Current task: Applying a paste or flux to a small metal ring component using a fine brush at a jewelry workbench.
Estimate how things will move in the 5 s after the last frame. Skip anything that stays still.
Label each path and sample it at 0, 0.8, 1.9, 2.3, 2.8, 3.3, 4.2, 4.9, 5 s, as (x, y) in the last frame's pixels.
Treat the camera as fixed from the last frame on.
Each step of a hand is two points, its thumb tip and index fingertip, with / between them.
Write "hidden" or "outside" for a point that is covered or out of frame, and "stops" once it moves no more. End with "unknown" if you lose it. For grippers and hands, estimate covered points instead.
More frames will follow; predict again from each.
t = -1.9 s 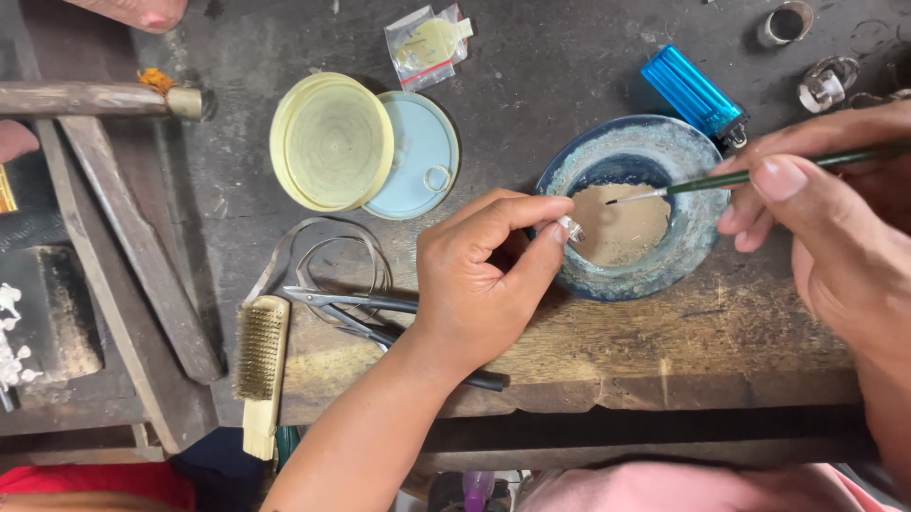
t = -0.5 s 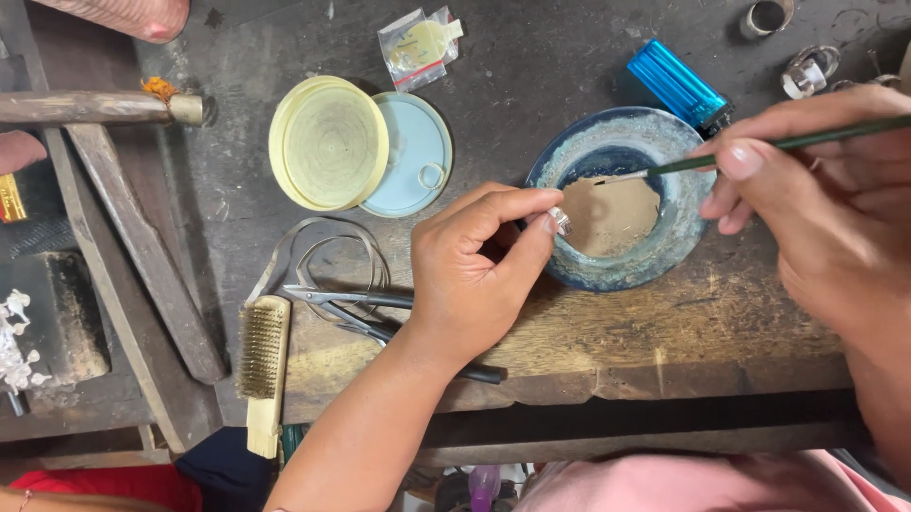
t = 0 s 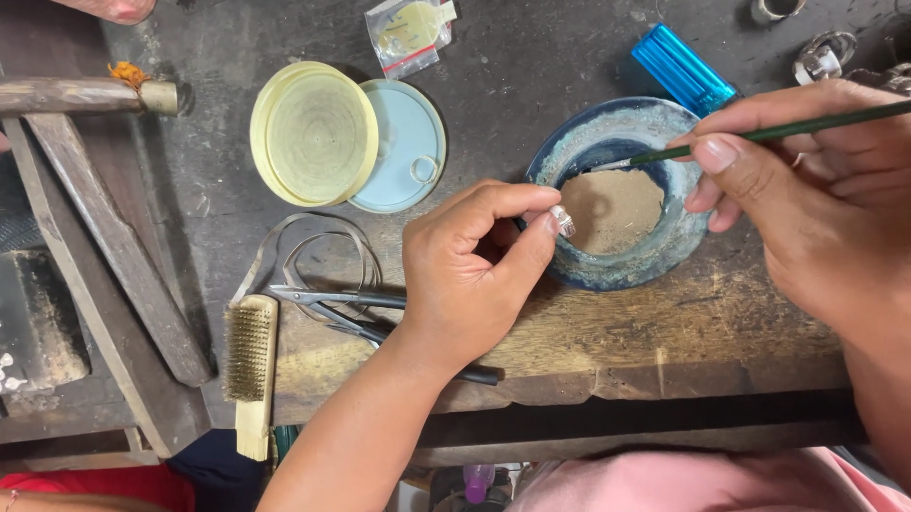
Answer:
fine green-handled paintbrush: (769, 134) (797, 222) (849, 195) (853, 104) (794, 105) (787, 109) (786, 224) (783, 240) (779, 241)
left hand: (552, 216)/(557, 204) (553, 217)/(561, 209) (553, 219)/(562, 215) (553, 218)/(561, 214) (545, 218)/(553, 221) (544, 216)/(552, 215) (549, 215)/(558, 207) (546, 218)/(556, 219) (546, 220)/(550, 226)
right hand: (699, 135)/(685, 132) (766, 224)/(725, 208) (770, 204)/(753, 189) (744, 113)/(746, 124) (714, 112)/(713, 128) (720, 110)/(714, 122) (750, 230)/(722, 212) (748, 245)/(741, 217) (744, 250)/(734, 219)

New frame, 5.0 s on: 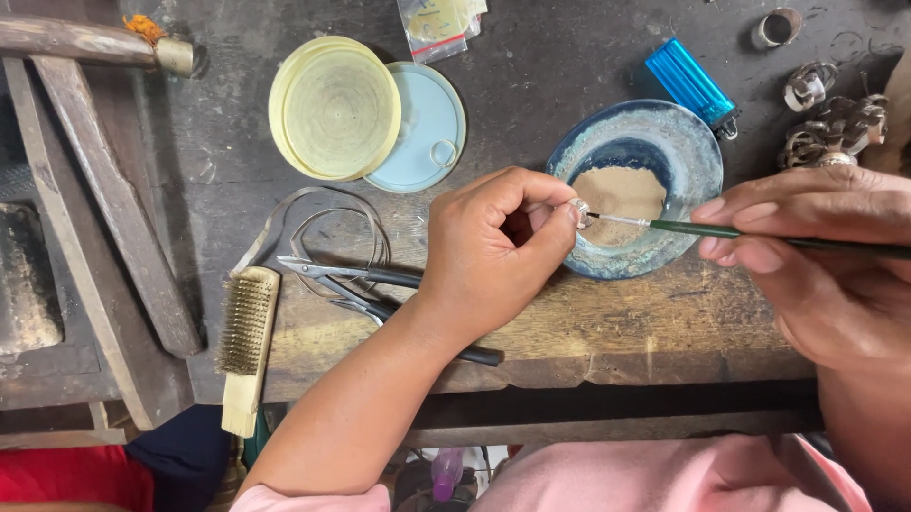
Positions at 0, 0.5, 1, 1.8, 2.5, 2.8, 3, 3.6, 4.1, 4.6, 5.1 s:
fine green-handled paintbrush: (776, 238) (776, 261) (800, 143) (778, 173) (775, 202) (776, 205) (779, 209) (804, 121) (781, 163) (778, 202) (803, 222)
left hand: (567, 209)/(572, 214) (565, 215)/(561, 228) (578, 207)/(583, 205) (572, 204)/(581, 187) (573, 206)/(588, 184) (575, 205)/(588, 185) (576, 205)/(588, 185) (575, 202)/(583, 191) (577, 201)/(585, 191) (582, 204)/(592, 185) (581, 203)/(593, 186)
right hand: (746, 244)/(737, 218) (732, 258)/(733, 233) (768, 140)/(752, 142) (798, 164)/(765, 162) (762, 208)/(728, 195) (763, 213)/(725, 202) (762, 214)/(723, 208) (750, 120)/(748, 120) (789, 157)/(763, 150) (769, 213)/(742, 194) (779, 222)/(749, 208)

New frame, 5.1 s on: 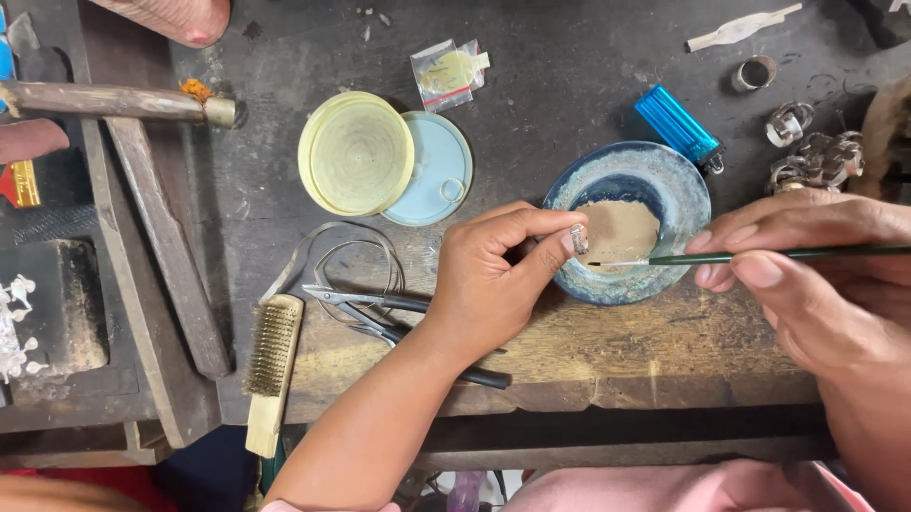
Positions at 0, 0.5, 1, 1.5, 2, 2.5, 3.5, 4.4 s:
small silver ring: (579, 239) (581, 252) (597, 267) (597, 249) (587, 249) (581, 240) stops
fine green-handled paintbrush: (769, 255) (796, 233) (822, 264) (839, 277) (871, 306) (835, 244) (848, 199) (789, 149)
left hand: (574, 237)/(584, 222) (577, 248)/(584, 234) (592, 258)/(601, 247) (586, 242)/(598, 226) (571, 241)/(582, 226) (575, 234)/(585, 223) (573, 238)/(577, 246) (572, 237)/(575, 252)
right hand: (746, 255)/(722, 241) (717, 232)/(724, 226) (715, 241)/(728, 246) (735, 245)/(735, 237) (725, 261)/(727, 252) (748, 231)/(741, 235) (795, 184)/(791, 216) (727, 158)/(726, 162)

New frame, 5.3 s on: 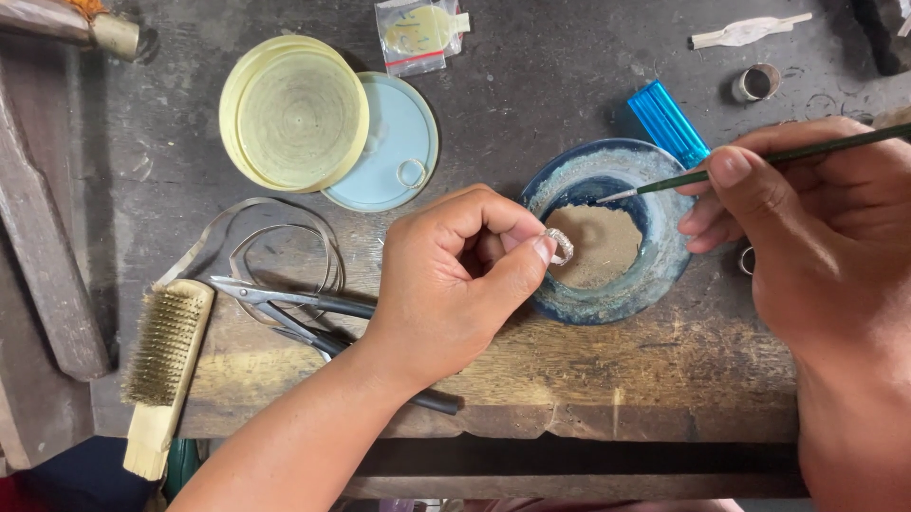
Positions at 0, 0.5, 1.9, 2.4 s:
fine green-handled paintbrush: (776, 158) (782, 160) (806, 262) (810, 226)
right hand: (719, 156)/(713, 154) (720, 160)/(711, 158) (761, 264)/(745, 241) (786, 224)/(766, 201)

